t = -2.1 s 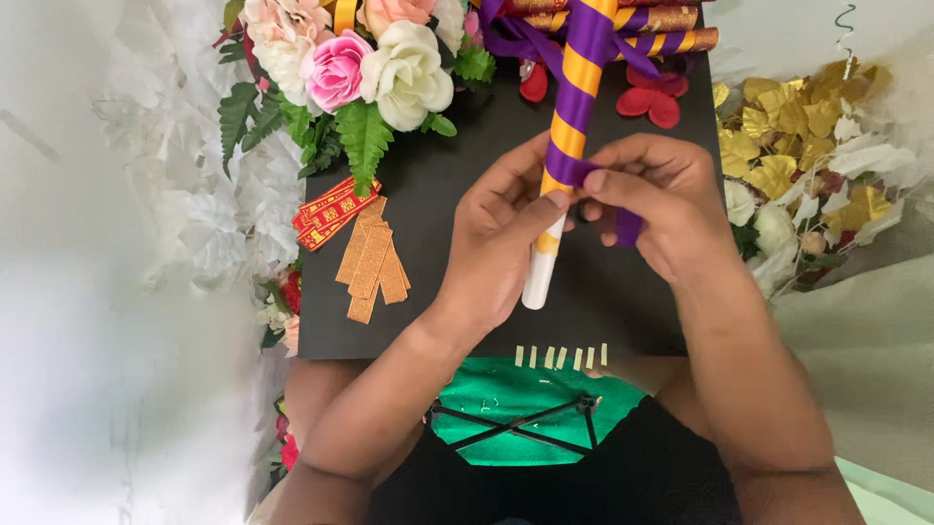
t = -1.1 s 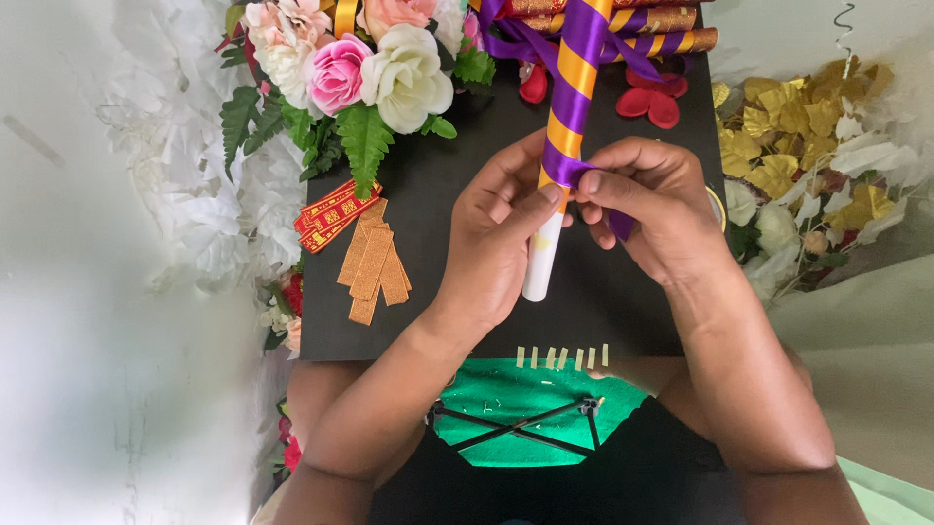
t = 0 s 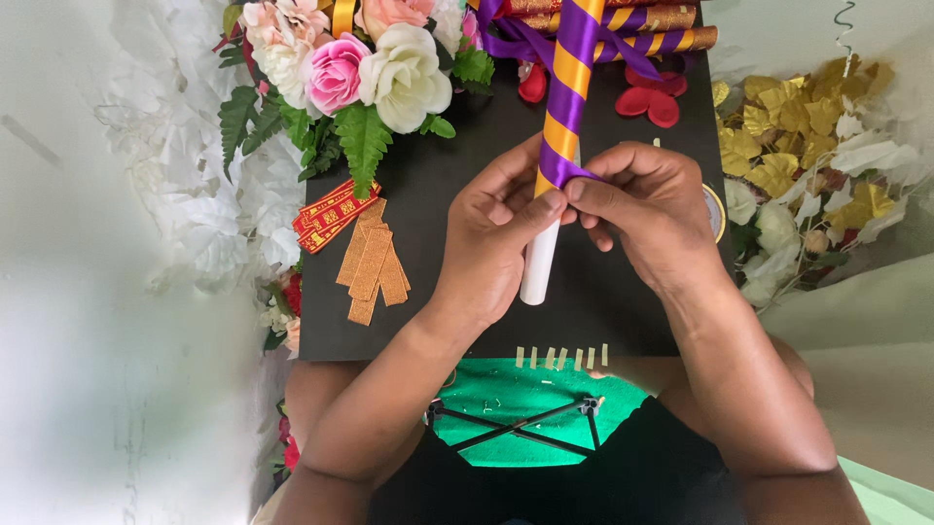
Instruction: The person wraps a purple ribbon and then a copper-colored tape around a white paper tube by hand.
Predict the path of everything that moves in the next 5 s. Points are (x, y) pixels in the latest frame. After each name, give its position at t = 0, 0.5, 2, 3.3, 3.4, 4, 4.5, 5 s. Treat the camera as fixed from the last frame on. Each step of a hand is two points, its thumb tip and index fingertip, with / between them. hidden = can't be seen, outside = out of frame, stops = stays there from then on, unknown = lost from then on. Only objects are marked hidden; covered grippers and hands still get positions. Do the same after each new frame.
white paper tube with purple and gold stripes: (560, 143) (557, 135) (521, 118) (486, 106) (487, 104) (495, 96) stops
purple satin ribbon: (565, 169) (564, 165) (549, 169) (534, 186) (535, 185) (530, 184) stops
left hand: (569, 197)/(557, 135) (551, 187)/(546, 135) (525, 167)/(532, 122) (515, 162)/(518, 138) (518, 159)/(525, 136) (510, 153)/(518, 125) (508, 161)/(512, 125) (522, 181)/(514, 123)
right hand: (568, 188)/(581, 186) (575, 184)/(576, 183) (563, 179)/(562, 187) (543, 194)/(547, 200) (545, 189)/(552, 201) (542, 187)/(557, 195) (538, 191)/(540, 191) (537, 183)/(544, 177)

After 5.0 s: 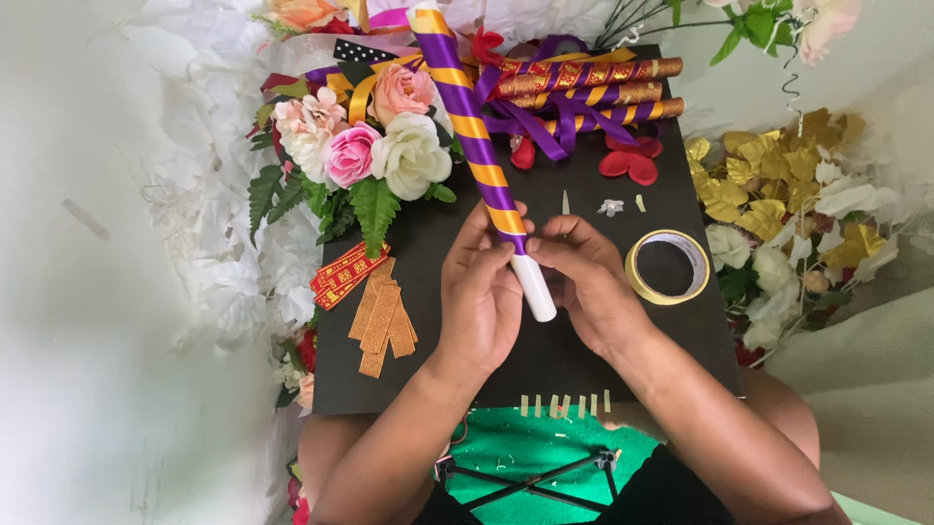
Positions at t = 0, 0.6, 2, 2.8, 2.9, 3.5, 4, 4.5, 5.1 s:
white paper tube with purple and gold stripes: (485, 165) (486, 166) (495, 201) (510, 189) (507, 187) (516, 195) (522, 197) (521, 197) (510, 200)
purple satin ribbon: (517, 242) (516, 245) (500, 215) (517, 226) (516, 226) (523, 226) (528, 227) (527, 226) (518, 228)
small pale yellow tape piece: (607, 400) (607, 400) (614, 378) (538, 267) (540, 261) (538, 267) hidden hidden hidden
left hand: (513, 241)/(504, 191) (524, 246)/(509, 196) (515, 250)/(510, 206) (528, 261)/(522, 212) (527, 262)/(521, 211) (538, 266)/(529, 210) (544, 268)/(529, 211) (546, 268)/(529, 212) (532, 267)/(529, 210)
right hand: (526, 242)/(533, 236) (527, 244)/(528, 238) (624, 389)/(619, 379) (550, 262)/(551, 252) (548, 266)/(549, 254) (546, 270)/(561, 226) (548, 269)/(564, 230) (545, 268)/(564, 232) (539, 273)/(565, 227)

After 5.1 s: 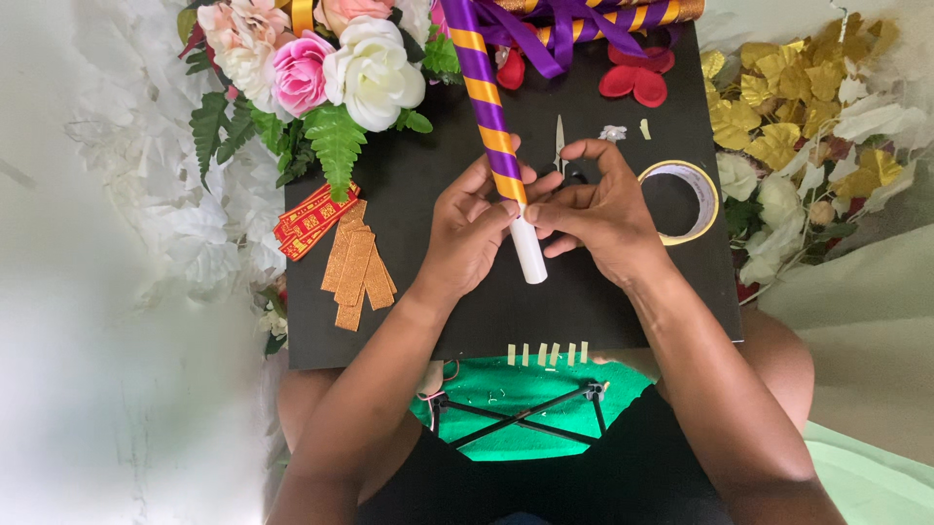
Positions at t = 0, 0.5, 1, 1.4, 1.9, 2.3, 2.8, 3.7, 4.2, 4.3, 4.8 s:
white paper tube with purple and gold stripes: (493, 128) (492, 135) (492, 135) (476, 135) (480, 174) (492, 194) (478, 156) (444, 154) (434, 158) (433, 157) (455, 147)
purple satin ribbon: (504, 163) (500, 164) (501, 169) (486, 175) (480, 194) (488, 206) (499, 188) (458, 164) (447, 170) (446, 169) (461, 156)
left hand: (519, 209)/(517, 140) (513, 210)/(515, 141) (515, 218)/(520, 137) (506, 221)/(500, 153) (489, 239)/(470, 182) (490, 249)/(500, 220) (532, 233)/(507, 175) (517, 235)/(468, 177) (508, 239)/(465, 179) (505, 238)/(461, 180) (502, 233)/(475, 171)
right hand: (528, 215)/(559, 160) (533, 219)/(552, 165) (536, 222)/(540, 169) (541, 225)/(547, 171) (631, 168)/(647, 145) (690, 173)/(700, 167) (554, 234)/(542, 220) (542, 227)/(528, 245) (524, 234)/(518, 261) (522, 233)/(516, 261) (544, 223)/(502, 243)

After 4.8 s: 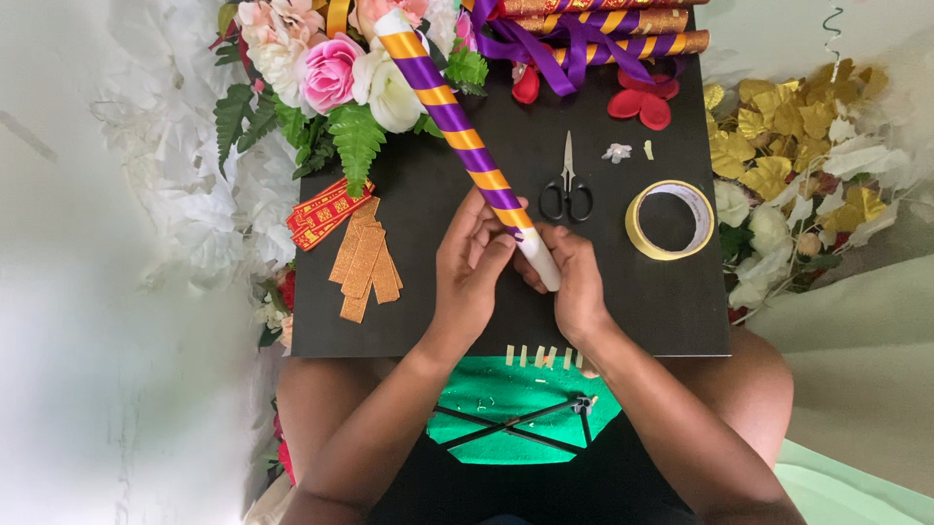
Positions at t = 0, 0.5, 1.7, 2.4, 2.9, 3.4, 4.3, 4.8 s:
white paper tube with purple and gold stripes: (471, 152) (462, 165) (494, 184) (490, 195) stops
purple satin ribbon: (477, 160) (466, 168) (496, 165) (486, 191) stops
copper glitter strip: hidden hidden hidden hidden hidden (353, 264) (373, 237) (476, 279)
left hand: (512, 235)/(490, 176) (518, 237)/(488, 181) (490, 240)/(479, 212) (318, 173)/(342, 159) (273, 203)/(278, 196) (319, 241)/(339, 230) (357, 265)/(350, 271) (486, 280)/(445, 249)
right hand: (550, 230)/(508, 246) (529, 238)/(518, 264) (791, 194)/(790, 180) (738, 197)/(747, 182) (565, 279)/(562, 274) (560, 268)/(557, 262) (562, 273)/(559, 269) (586, 370)/(571, 326)

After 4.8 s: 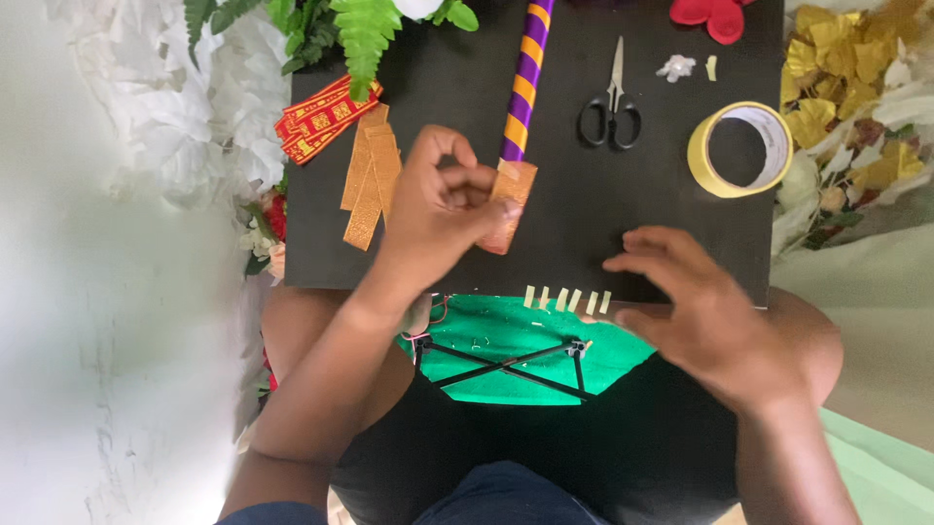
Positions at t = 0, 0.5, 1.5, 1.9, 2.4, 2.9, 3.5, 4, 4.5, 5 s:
white paper tube with purple and gold stripes: (520, 117) (520, 117) (520, 117) (520, 117) (520, 117) (520, 117) (520, 117) (520, 117) (518, 112) (613, 110)
purple satin ribbon: (521, 111) (521, 111) (521, 111) (521, 111) (521, 111) (521, 111) (521, 111) (521, 111) (523, 95) (585, 120)
copper glitter strip: (506, 207) (547, 218) (564, 231) (551, 221) (542, 178) (540, 188) (553, 190) (548, 179) (646, 154) (782, 98)
small pale yellow tape piece: (606, 302) (619, 288) (608, 225) (580, 202) (567, 184) (557, 173) (546, 178) (554, 151) (666, 108) (847, 45)
left hand: (518, 209)/(473, 168) (560, 213)/(561, 199) (574, 232)/(586, 221) (570, 214)/(574, 213) (556, 190)/(565, 178) (556, 194)/(548, 143) (547, 180)/(551, 143) (546, 166)/(541, 113) (486, 148)/(531, 149) (629, 138)/(629, 88)
right hand: (616, 316)/(606, 267) (631, 293)/(626, 296) (611, 229)/(615, 213) (569, 207)/(572, 190) (579, 175)/(578, 165) (575, 173)/(569, 168) (562, 172)/(556, 170) (538, 200)/(557, 175) (659, 154)/(671, 140) (802, 87)/(817, 79)

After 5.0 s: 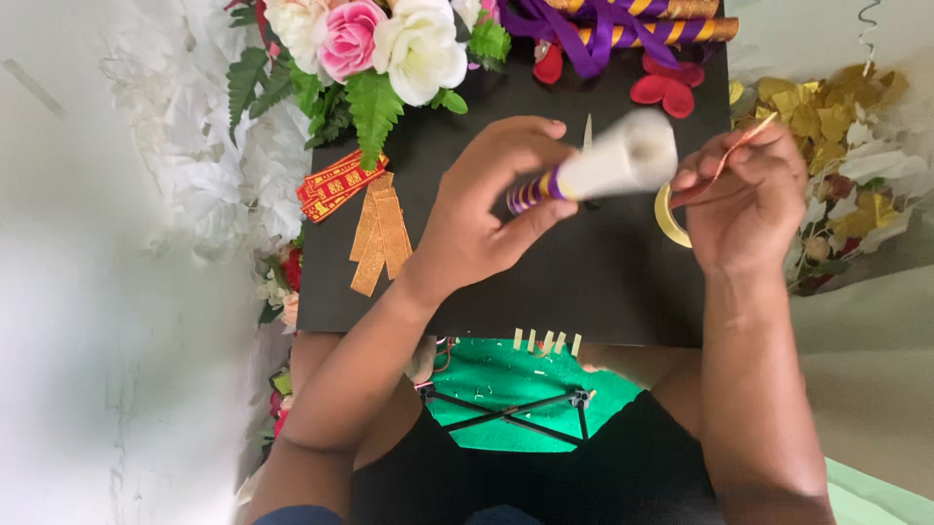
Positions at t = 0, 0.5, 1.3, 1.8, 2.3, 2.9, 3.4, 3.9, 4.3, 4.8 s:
white paper tube with purple and gold stripes: (569, 178) (526, 128) (551, 142) (557, 141) (563, 147) (568, 154) (577, 156) (583, 155) stops
purple satin ribbon: (543, 187) (522, 150) (540, 183) (546, 162) (543, 196) (550, 203) (554, 214) (558, 219) (557, 216) (565, 196)
copper glitter strip: (718, 165) (593, 126) (609, 122) (612, 125) (596, 135) (592, 148) stops
small pale yellow tape piece: (762, 124) (579, 116) (556, 122) (560, 131) (562, 143) (563, 152) hidden hidden hidden hidden
left hand: (574, 201)/(573, 163) (547, 132)/(535, 93) (564, 147)/(569, 93) (574, 147)/(575, 97) (548, 136)/(574, 109) (547, 137)/(559, 137) (584, 182)/(579, 131) (588, 190)/(595, 136) (585, 177)/(589, 131) (563, 158)/(589, 131)
right hand: (732, 156)/(742, 150) (594, 120)/(595, 111) (575, 112)/(590, 111) (578, 114)/(593, 117) (569, 134)/(591, 121) (570, 150)/(597, 140) (589, 150)/(617, 132) (604, 155)/(622, 130) (596, 145)/(623, 129) (603, 141)/(634, 122)

